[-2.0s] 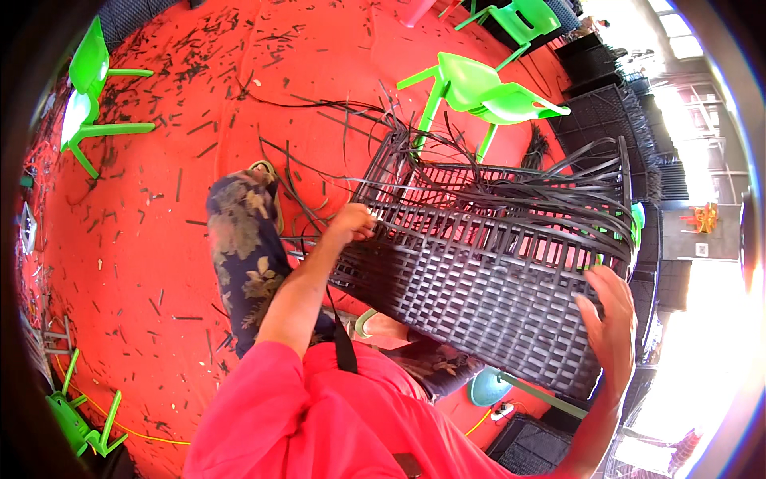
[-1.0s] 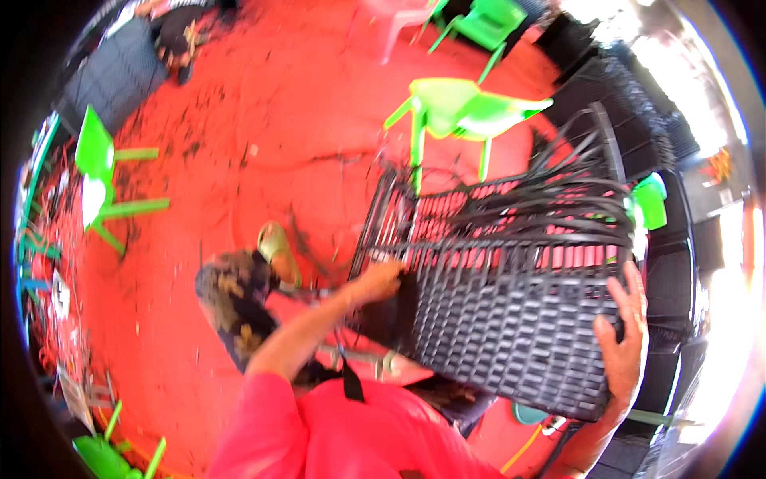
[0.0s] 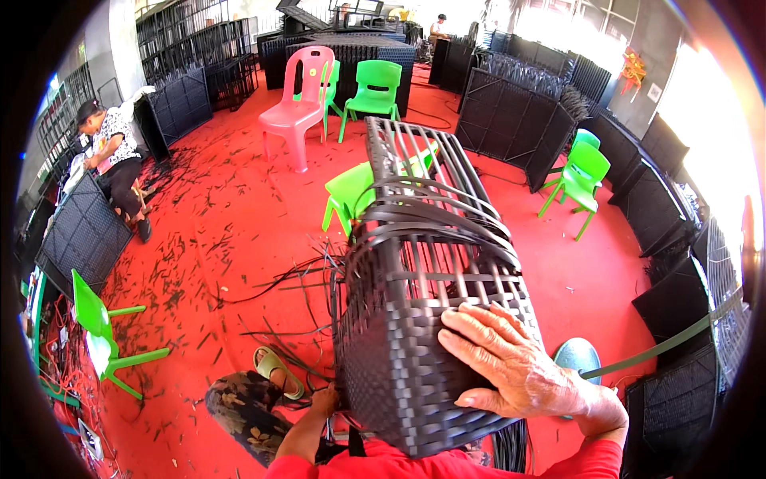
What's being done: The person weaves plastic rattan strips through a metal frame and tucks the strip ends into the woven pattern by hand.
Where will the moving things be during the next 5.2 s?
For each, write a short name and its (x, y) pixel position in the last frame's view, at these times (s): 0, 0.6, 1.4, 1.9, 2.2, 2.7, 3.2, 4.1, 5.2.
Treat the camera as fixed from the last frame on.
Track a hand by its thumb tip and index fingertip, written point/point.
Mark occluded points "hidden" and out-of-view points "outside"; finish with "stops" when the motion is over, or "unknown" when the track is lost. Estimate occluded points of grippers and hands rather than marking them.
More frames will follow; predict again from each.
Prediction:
metal frame partly woven with black rattan: (425, 287) (367, 311) (339, 310) (345, 299) (346, 297) (333, 298) (333, 300) (348, 298) (329, 306)
black plastic rattan strip: hidden hidden hidden hidden hidden (327, 281) (334, 290) (337, 303) (382, 264)
left hand: (334, 393)/(330, 389) (334, 333)/(327, 278) (330, 334)/(308, 291) (339, 341)/(320, 302) (320, 335)/(306, 301) (278, 312)/(270, 296) (262, 311)/(261, 302) (356, 275)/(382, 254) (525, 146)/(539, 104)
right hand: (457, 399)/(446, 333) (422, 409)/(407, 347) (430, 331)/(432, 296) (429, 330)/(428, 295) (432, 330)/(427, 303) (401, 346)/(403, 324) (413, 324)/(417, 303) (415, 324)/(412, 309) (585, 224)/(527, 276)

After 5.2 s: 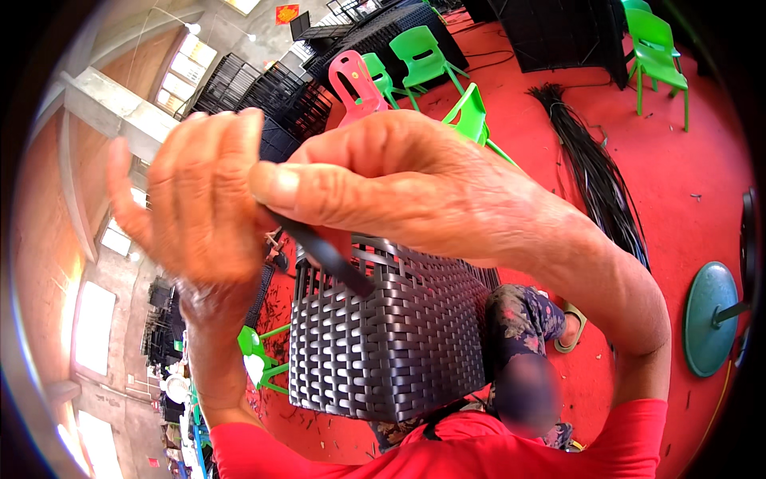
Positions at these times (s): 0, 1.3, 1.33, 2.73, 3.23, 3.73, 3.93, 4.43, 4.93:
metal frame partly woven with black rattan: (383, 293) (383, 293) (383, 293) (383, 293) (335, 305) (326, 303) (318, 306) (344, 299) (314, 307)
black plastic rattan strip: (323, 254) (465, 217) (426, 232) (402, 253) (419, 253) (391, 245) (370, 258) (384, 256) (346, 260)
left hand: (260, 150)/(251, 107) (259, 227)/(260, 196) (280, 228)/(281, 195) (349, 257)/(349, 224) (384, 255)/(382, 250) (362, 253)/(360, 248) (338, 268)/(339, 264) (368, 259)/(369, 249) (316, 266)/(324, 264)
right hand: (283, 189)/(346, 246) (476, 212)/(464, 170) (450, 223)/(438, 179) (395, 266)/(397, 257) (427, 244)/(433, 237) (396, 239)/(392, 228) (365, 258)/(382, 253) (373, 254)/(395, 253) (339, 261)/(359, 266)

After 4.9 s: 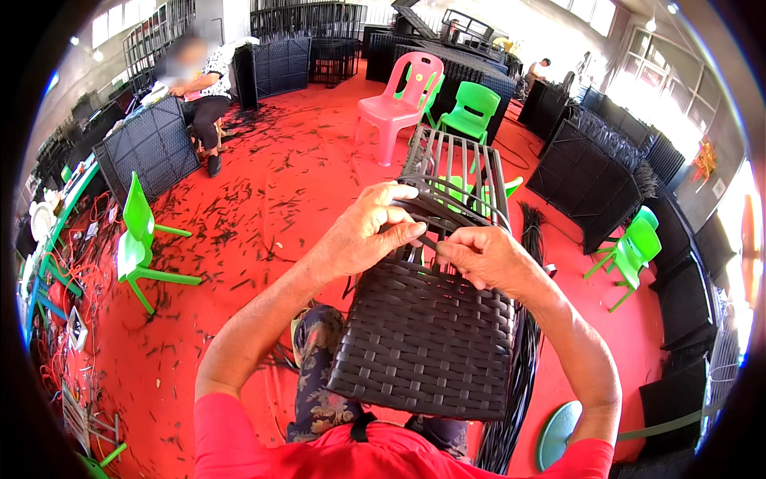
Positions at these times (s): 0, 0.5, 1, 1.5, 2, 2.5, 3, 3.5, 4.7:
metal frame partly woven with black rattan: (433, 278) (434, 274) (425, 273) (424, 276) (423, 275) (444, 282) (492, 299) (511, 304) (508, 310)
black plastic rattan strip: (429, 243) (432, 245) (408, 240) (411, 249) (418, 252) (445, 259) (520, 275) (539, 292) (551, 297)
left hand: (418, 232)/(409, 232) (416, 247)/(415, 239) (381, 236)/(390, 230) (383, 248)/(390, 233) (386, 252)/(395, 235) (425, 258)/(432, 242) (507, 271)/(500, 282) (519, 287)/(520, 298) (545, 297)/(552, 299)
right hand: (446, 245)/(446, 259) (445, 246)/(449, 249) (422, 226)/(433, 249) (425, 239)/(436, 261) (436, 242)/(445, 257) (456, 253)/(468, 269) (534, 271)/(539, 269) (554, 258)/(552, 256) (566, 290)/(575, 295)

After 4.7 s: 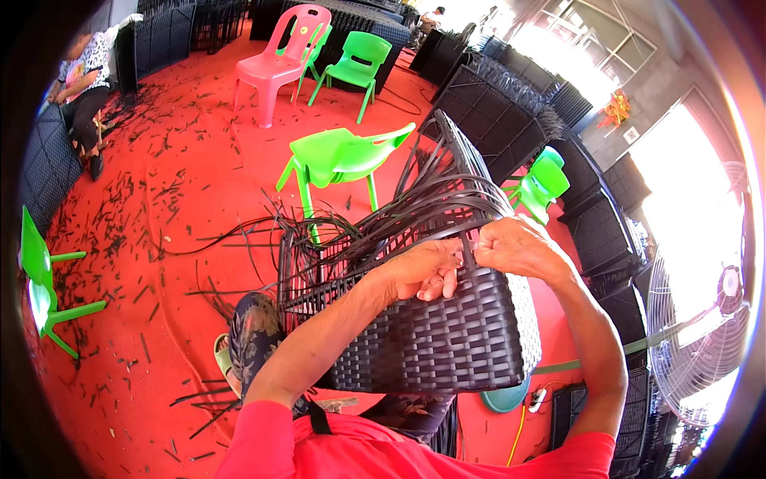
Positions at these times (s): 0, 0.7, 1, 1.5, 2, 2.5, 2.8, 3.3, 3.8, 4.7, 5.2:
metal frame partly woven with black rattan: (419, 273) (409, 279) (410, 278) (412, 282) (407, 287) (408, 289) (406, 291) (406, 288) (404, 289) (404, 292) (398, 294)
black plastic rattan strip: (467, 254) (438, 278) (451, 271) (450, 277) (419, 290) (420, 296) (416, 300) (433, 280) (427, 282) (412, 291) (400, 278)
left hand: (460, 255)/(468, 254) (424, 269)/(425, 278) (440, 273)/(445, 264) (442, 279)/(436, 281) (406, 283)/(410, 293) (420, 284)/(432, 279) (420, 286)/(431, 279) (424, 286)/(431, 276) (411, 280)/(408, 288) (405, 292)/(412, 291) (391, 282)/(401, 280)
right hand: (485, 246)/(495, 250) (454, 264)/(464, 266) (465, 262)/(475, 260) (454, 261)/(458, 253) (431, 280)/(444, 282) (436, 295)/(443, 288) (432, 294)/(434, 286) (446, 271)/(454, 270) (445, 269)/(443, 263) (418, 287)/(425, 283) (406, 275)/(405, 271)

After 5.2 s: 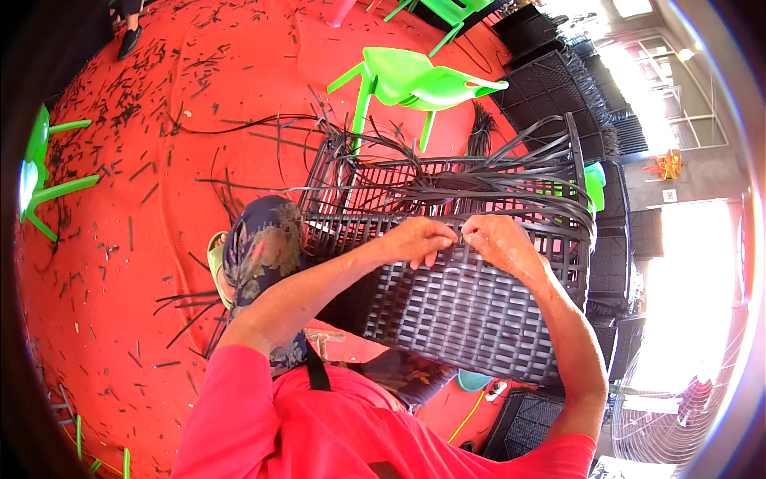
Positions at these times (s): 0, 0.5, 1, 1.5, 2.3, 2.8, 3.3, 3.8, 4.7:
metal frame partly woven with black rattan: (452, 254) (452, 257) (447, 257) (452, 257) (441, 254) (442, 255) (439, 256) (439, 257) (433, 253)
black plastic rattan strip: (461, 237) (443, 247) (426, 242) (442, 252) (416, 240) (411, 244) (388, 237) (394, 240) (371, 237)
left hand: (451, 238)/(458, 239) (425, 245)/(418, 247) (418, 232)/(416, 238) (434, 250)/(440, 241) (403, 236)/(406, 239) (404, 241)/(403, 242) (378, 232)/(375, 234) (381, 242)/(390, 234) (366, 227)/(364, 229)
right hand: (471, 237)/(469, 232) (471, 239)/(470, 236) (435, 238)/(442, 248) (452, 247)/(460, 251) (426, 240)/(436, 244) (425, 242)/(429, 244) (393, 234)/(402, 242) (401, 240)/(408, 245) (370, 234)/(378, 240)

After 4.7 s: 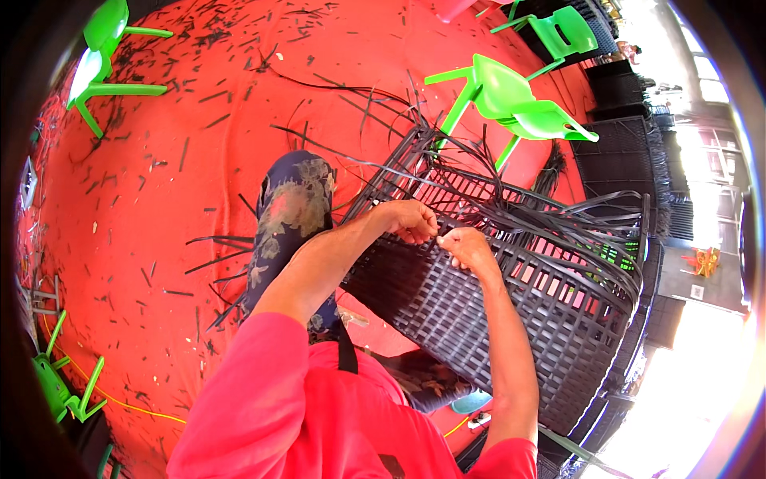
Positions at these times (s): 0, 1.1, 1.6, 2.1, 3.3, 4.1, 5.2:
metal frame partly woven with black rattan: (491, 275) (485, 278) (506, 288) (527, 298) (529, 288) (530, 295) (590, 296)
black plastic rattan strip: (438, 239) (343, 177) (345, 157) (416, 229) (360, 206) (410, 229) (362, 205)
left hand: (436, 228)/(432, 230) (324, 152)/(326, 157) (314, 152)/(316, 152) (401, 237)/(403, 225) (304, 163)/(303, 160) (398, 233)/(409, 222) (359, 207)/(354, 204)
right hand: (439, 237)/(444, 245) (598, 366)/(625, 339) (604, 363)/(623, 335) (607, 366)/(627, 335) (631, 367)/(624, 331) (635, 362)/(629, 327) (614, 328)/(627, 310)

